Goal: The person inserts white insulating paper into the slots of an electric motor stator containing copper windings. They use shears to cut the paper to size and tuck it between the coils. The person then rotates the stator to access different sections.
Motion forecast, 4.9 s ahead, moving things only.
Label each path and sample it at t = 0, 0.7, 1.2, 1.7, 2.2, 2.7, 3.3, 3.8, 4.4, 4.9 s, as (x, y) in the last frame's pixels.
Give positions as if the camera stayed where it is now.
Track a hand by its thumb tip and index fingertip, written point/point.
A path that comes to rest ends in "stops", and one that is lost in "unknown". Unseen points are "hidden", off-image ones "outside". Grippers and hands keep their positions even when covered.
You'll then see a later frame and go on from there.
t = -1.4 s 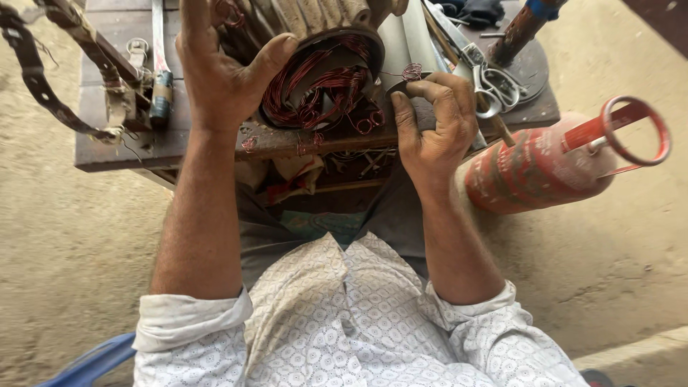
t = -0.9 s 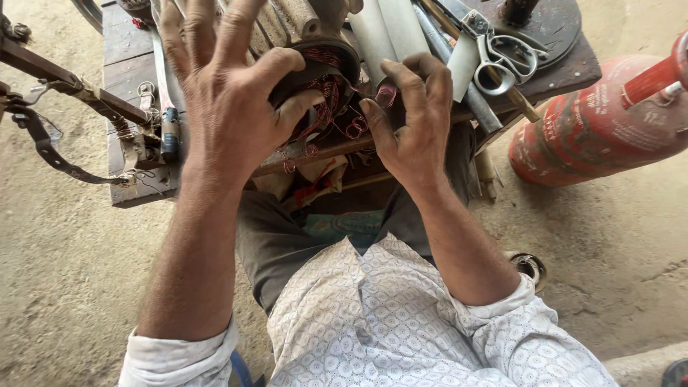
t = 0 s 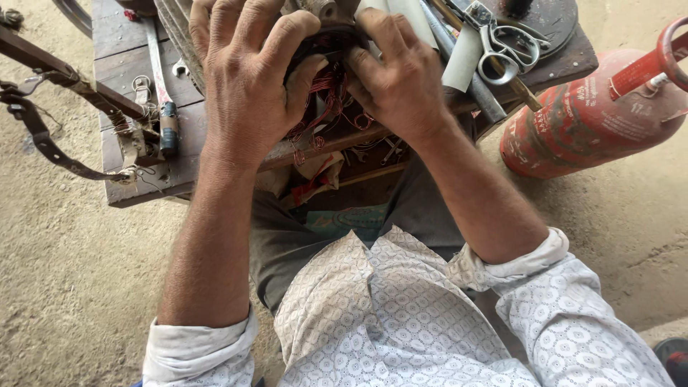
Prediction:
left hand: (317, 62)/(310, 31) (311, 62)/(290, 16) (303, 53)/(290, 15) (310, 44)/outside (284, 41)/outside (281, 35)/outside (196, 72)/(154, 34) (186, 127)/(156, 111) (379, 175)/(375, 157) (476, 168)/(483, 141)
right hand: (347, 68)/(351, 48) (350, 56)/(353, 47) (376, 35)/(389, 10) (397, 70)/(418, 33) (413, 54)/(420, 15) (420, 55)/(423, 46) (389, 65)/(396, 46) (413, 33)/(417, 23) (443, 43)/(440, 9) (487, 90)/(510, 48)

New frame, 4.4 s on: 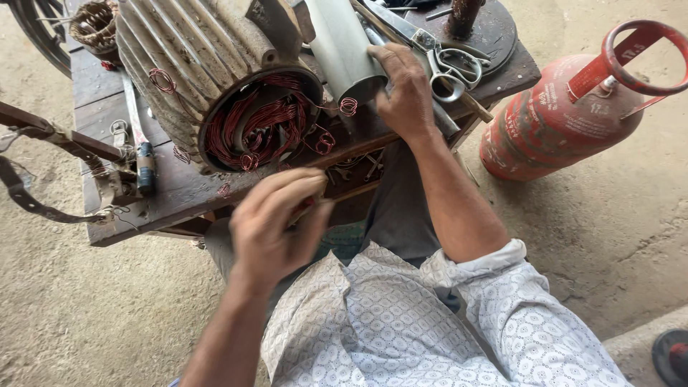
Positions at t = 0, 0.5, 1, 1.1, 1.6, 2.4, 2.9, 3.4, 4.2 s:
finned motor stator with copper windings: (215, 70) (215, 70) (215, 70) (215, 70) (217, 31) (253, 129) (185, 166) (182, 87) (203, 72)
left hand: (321, 202)/(314, 186) (419, 186)/(421, 161) (112, 113)/(95, 101) (106, 77)/(105, 65) (81, 15)/outside (126, 195)/(152, 153) (77, 215)/(90, 193) (85, 56)/(47, 56) (88, 13)/(86, 1)
right hand: (384, 75)/(375, 47) (427, 113)/(440, 76) (371, 107)/(377, 59) (334, 119)/(337, 47) (302, 77)/(322, 30) (325, 105)/(310, 117) (285, 112)/(289, 118) (306, 67)/(292, 77) (287, 88)/(284, 74)

